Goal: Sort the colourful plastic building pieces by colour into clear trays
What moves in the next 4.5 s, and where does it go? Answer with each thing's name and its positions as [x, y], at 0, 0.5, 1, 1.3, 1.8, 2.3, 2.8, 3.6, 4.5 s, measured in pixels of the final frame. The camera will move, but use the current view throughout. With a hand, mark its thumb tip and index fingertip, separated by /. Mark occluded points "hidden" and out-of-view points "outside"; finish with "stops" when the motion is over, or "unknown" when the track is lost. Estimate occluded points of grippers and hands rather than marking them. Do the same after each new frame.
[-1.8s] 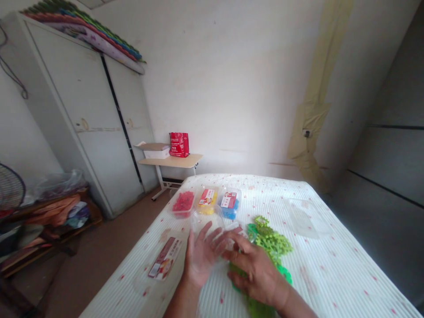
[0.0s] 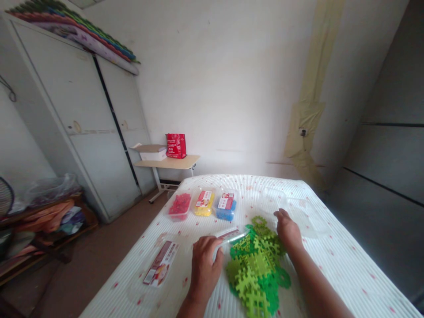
clear plastic lid with label: [158, 264] [158, 264] [158, 264] [158, 264] hidden hidden hidden [148, 264] [156, 268]
clear plastic lid with label: [227, 237] [207, 232] [152, 257] [157, 262] [161, 262] [162, 259] [158, 257] [113, 257] [120, 255]
left hand: [217, 249]/[223, 244] [190, 235]/[190, 230] [130, 260]/[134, 255] [131, 265]/[136, 260] [149, 262]/[139, 256] [166, 276]/[158, 254] [162, 272]/[154, 252] [126, 264]/[114, 253] [135, 267]/[122, 250]
right hand: [283, 222]/[274, 216] [284, 220]/[277, 209] [274, 216]/[270, 209] [272, 216]/[269, 210] [271, 216]/[267, 211] [270, 218]/[266, 212] [269, 218]/[265, 214] [154, 313]/[154, 286] [181, 231]/[185, 235]

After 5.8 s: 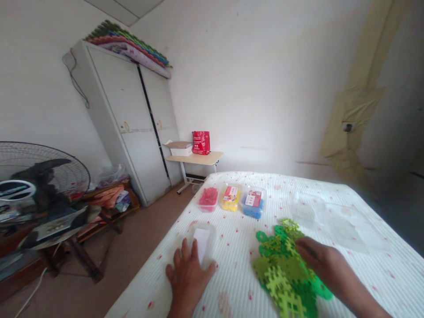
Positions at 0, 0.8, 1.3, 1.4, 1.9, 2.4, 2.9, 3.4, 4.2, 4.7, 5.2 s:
clear plastic lid with label: [200, 244] [192, 236] stops
clear plastic tub: [253, 205] [252, 205] [256, 214] [257, 219] [255, 237] [256, 238] [251, 236] [265, 234] [253, 226] [240, 220] [246, 223]
clear plastic lid with label: [254, 197] [253, 198] [258, 205] [261, 210] [264, 233] [268, 236] [279, 233] [309, 221] [308, 219] [261, 255] [254, 264]
blue plastic gear pieces: [252, 209] [250, 210] [255, 218] [254, 220] [254, 239] [257, 240] [256, 239] [266, 239] [295, 259] stops
left hand: [208, 262]/[194, 243] [196, 251]/[192, 226] [233, 232]/[234, 229] [237, 226]/[243, 227] [253, 230]/[249, 218] [254, 234]/[246, 216] [248, 232]/[243, 216] [268, 240]/[254, 210] [244, 223]/[240, 208] [221, 219]/[234, 210] [225, 221]/[238, 214]
right hand: [297, 247]/[296, 253] [262, 213]/[255, 207] [268, 220]/[266, 221] [273, 228]/[272, 228] [275, 265]/[278, 257] [283, 261]/[282, 270] [302, 250]/[312, 261] [335, 239]/[341, 249] [333, 240]/[343, 254] [288, 251]/[294, 261] [333, 218]/[332, 214]

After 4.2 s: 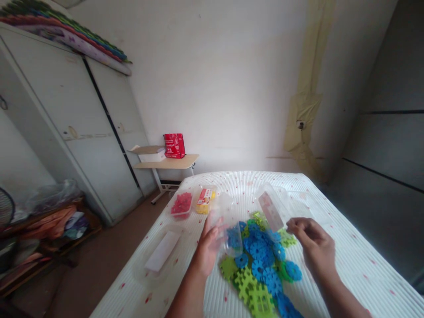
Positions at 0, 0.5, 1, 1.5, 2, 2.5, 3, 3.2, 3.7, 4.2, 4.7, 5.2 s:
clear plastic tub: [274, 201] [274, 201] [274, 201] [274, 201] [278, 199] [283, 200] [270, 198] stops
clear plastic tub: [225, 226] [212, 223] [217, 224] [216, 223] [215, 222] [216, 223] [214, 220] [210, 220] [256, 193] [243, 193] stops
clear plastic lid with label: [270, 210] [233, 254] [226, 265] [226, 265] [226, 265] [226, 265] [226, 265] [226, 265] [226, 265] [225, 261] [227, 262] [213, 253]
left hand: [214, 226]/[212, 211] [192, 227]/[207, 214] [197, 227]/[212, 216] [198, 228]/[210, 217] [203, 229]/[210, 217] [198, 228]/[211, 218] [199, 228]/[211, 217] [199, 229]/[210, 217] [205, 227]/[209, 219] [216, 238]/[215, 231] [211, 244]/[214, 232] [198, 247]/[198, 235]
right hand: [290, 226]/[298, 236] [256, 244]/[262, 252] [292, 205]/[291, 202] [277, 200]/[287, 198] [289, 200]/[290, 197] [297, 201]/[298, 198] [244, 223]/[237, 215] [227, 250]/[223, 248] [255, 199]/[256, 202] [253, 207]/[250, 204] [233, 232]/[228, 230] [227, 219]/[224, 219]

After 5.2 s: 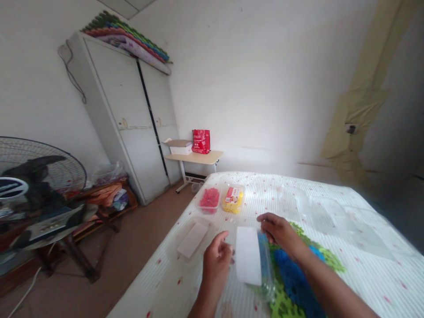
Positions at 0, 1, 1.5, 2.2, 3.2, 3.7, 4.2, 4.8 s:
clear plastic lid with label: [248, 256] [190, 242] [192, 242] [202, 233] [193, 243] [188, 248] stops
clear plastic tub: [233, 201] [233, 201] [233, 201] hidden [244, 228] [252, 265] [253, 251] [255, 238]
clear plastic lid with label: [233, 194] [233, 194] [233, 194] hidden [244, 221] [253, 258] [258, 246] [263, 233]
yellow plastic gear pieces: [232, 204] [232, 204] [232, 204] hidden [243, 230] [252, 264] [253, 252] [255, 239]
left hand: [230, 245]/[227, 233] [177, 228]/[184, 226] [185, 226]/[185, 222] [207, 246]/[200, 220] [212, 229]/[206, 215] unknown
right hand: [261, 224]/[257, 223] [275, 242]/[272, 246] [269, 243]/[267, 248] unknown

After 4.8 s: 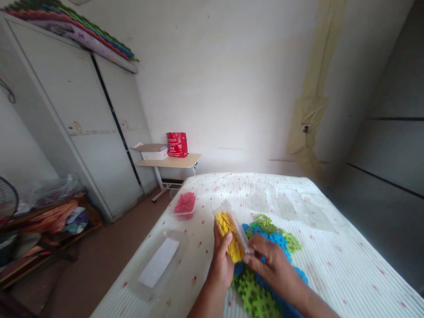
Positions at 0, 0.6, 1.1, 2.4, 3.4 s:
clear plastic tub: [229, 236] [235, 238] [235, 237] [236, 219] hidden
clear plastic lid with label: [236, 230] [248, 233] [275, 221] [297, 219] [296, 216]
yellow plastic gear pieces: [229, 237] [236, 240] [240, 238] [260, 242] [260, 242]
left hand: [230, 233]/[223, 217] [234, 234]/[231, 222] [232, 231]/[232, 218] [233, 218]/[225, 200] unknown
right hand: [245, 260]/[253, 264] [262, 250]/[267, 264] [294, 234]/[291, 241] [317, 234]/[312, 239] [318, 234]/[314, 239]

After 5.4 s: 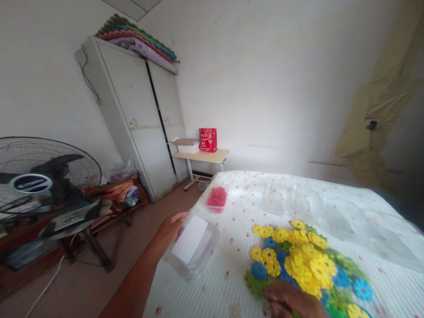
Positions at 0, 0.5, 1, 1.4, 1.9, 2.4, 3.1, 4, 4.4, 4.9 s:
clear plastic lid with label: [190, 238] [195, 246] stops
clear plastic tub: [217, 200] [217, 200] [217, 200] [216, 201] [225, 203] [263, 244] [281, 248] [290, 250] [289, 250] [287, 248]
clear plastic lid: [217, 195] [217, 195] [217, 195] [216, 196] [225, 196] [271, 236] [293, 247] [323, 256] [334, 257] [337, 257]
red plastic gear pieces: [217, 198] [217, 198] [217, 198] [216, 198] [224, 206] [262, 242] [281, 247] [295, 252] [299, 254] [311, 269]
left hand: [186, 219]/[190, 216] [183, 229]/[189, 225] [190, 225]/[194, 220] [208, 240]/[213, 232] [224, 247]/[231, 241] [255, 227]/[268, 225] [290, 238]/[275, 220] [311, 243]/[291, 222] [308, 239]/[300, 227] [309, 236]/[303, 225]

